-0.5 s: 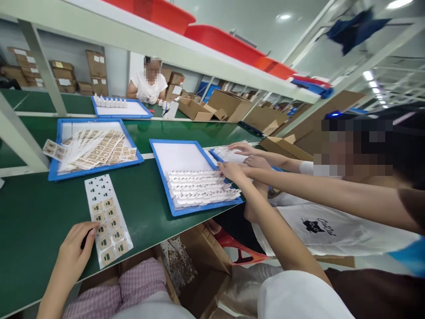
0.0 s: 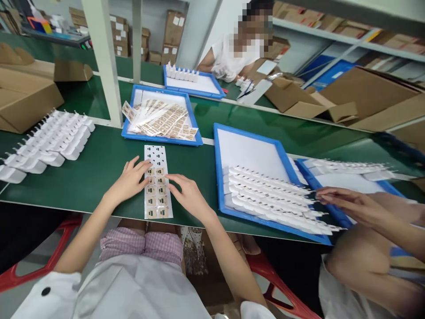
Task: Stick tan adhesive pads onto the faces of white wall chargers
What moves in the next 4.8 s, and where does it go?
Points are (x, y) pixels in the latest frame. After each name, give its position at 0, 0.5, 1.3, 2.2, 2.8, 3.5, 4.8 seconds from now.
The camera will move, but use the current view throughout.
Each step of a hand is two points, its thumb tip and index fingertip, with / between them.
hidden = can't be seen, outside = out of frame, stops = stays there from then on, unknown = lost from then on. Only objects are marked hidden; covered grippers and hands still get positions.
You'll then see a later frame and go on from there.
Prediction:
white wall charger: hidden hidden hidden (124, 210) (162, 235) (172, 233) (168, 229)
tan adhesive pad: hidden hidden (168, 182) (187, 211) (186, 251) (176, 236) (172, 233)
left hand: (149, 178)/(153, 165) (152, 174)/(156, 167) (127, 166)/(126, 152) (119, 226)/(115, 199) (173, 270)/(161, 221) (180, 267)/(179, 223) (178, 254)/(175, 221)
right hand: (168, 184)/(160, 179) (159, 170)/(154, 170) (170, 183)/(175, 189) (185, 212)/(183, 228) (185, 236)/(183, 251) (185, 237)/(189, 252) (178, 233)/(183, 248)

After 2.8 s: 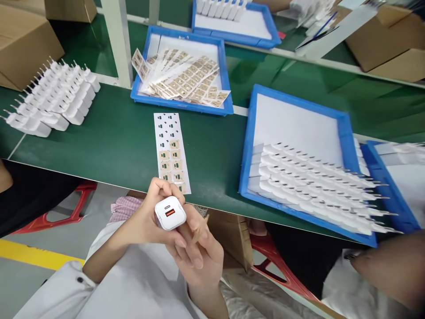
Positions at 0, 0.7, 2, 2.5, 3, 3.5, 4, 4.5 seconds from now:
white wall charger: (170, 213) (182, 213) (177, 208) (175, 207) (172, 203) (173, 194) (156, 187) (144, 186)
tan adhesive pad: (197, 235) (187, 216) (182, 212) (178, 209) (175, 206) (171, 195) (158, 188) (146, 187)
left hand: (180, 253)/(169, 198) (188, 253)/(192, 203) (187, 238)/(188, 200) (184, 226)/(184, 200) (183, 221)/(177, 189) (181, 212)/(176, 185) (164, 203)/(156, 177) (152, 196)/(148, 179)
right hand: (199, 221)/(193, 233) (198, 220)/(200, 235) (189, 214)/(193, 229) (186, 212)/(189, 226) (174, 206)/(181, 219) (160, 194)/(168, 205) (151, 185)/(159, 183) (137, 180)/(151, 180)

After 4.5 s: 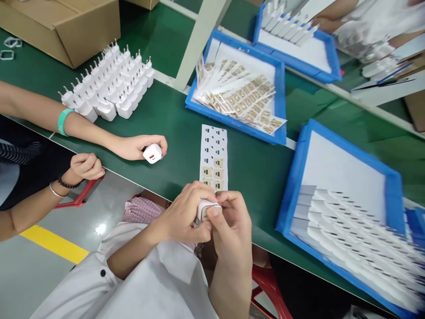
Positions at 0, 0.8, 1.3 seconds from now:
white wall charger: (209, 210) (191, 240) (168, 250)
tan adhesive pad: (211, 212) (194, 243) (169, 253)
left hand: (215, 223)/(216, 204) (226, 265)/(208, 232) (198, 266)/(183, 235)
right hand: (208, 204)/(214, 204) (166, 163)/(157, 143) (156, 158)/(152, 149)

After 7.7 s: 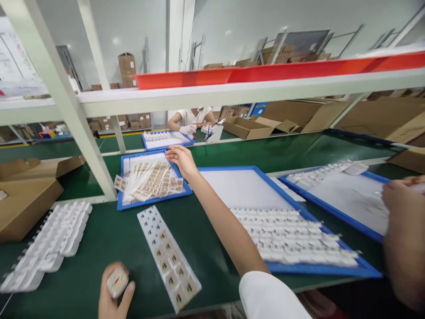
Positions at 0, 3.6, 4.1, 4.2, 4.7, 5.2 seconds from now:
white wall charger: (118, 282) (356, 211) hidden hidden hidden hidden
right hand: (170, 145)/(168, 146) (334, 206)/(351, 202) unknown

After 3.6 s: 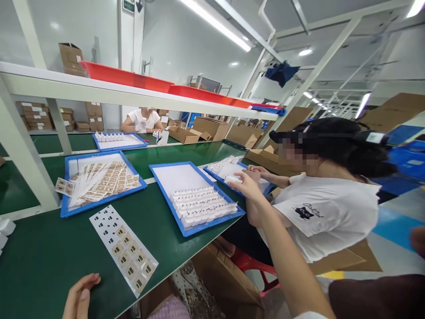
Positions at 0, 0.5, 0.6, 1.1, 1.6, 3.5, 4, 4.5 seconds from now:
white wall charger: hidden hidden hidden hidden hidden outside (145, 299) (153, 314)
tan adhesive pad: hidden hidden hidden hidden hidden hidden (151, 307) (147, 290)

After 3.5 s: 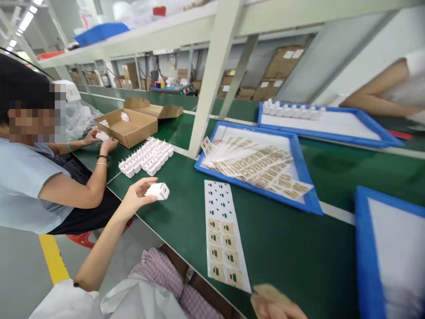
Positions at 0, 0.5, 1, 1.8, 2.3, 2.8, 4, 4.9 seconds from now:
white wall charger: (157, 191) (236, 305) outside (232, 314) outside outside (237, 317) (244, 314)
tan adhesive pad: hidden outside (254, 312) outside outside outside outside (245, 317)
left hand: (158, 193)/(158, 182) outside/(242, 297) outside outside/(246, 314) outside outside outside/(252, 316) (219, 316)/(253, 313)

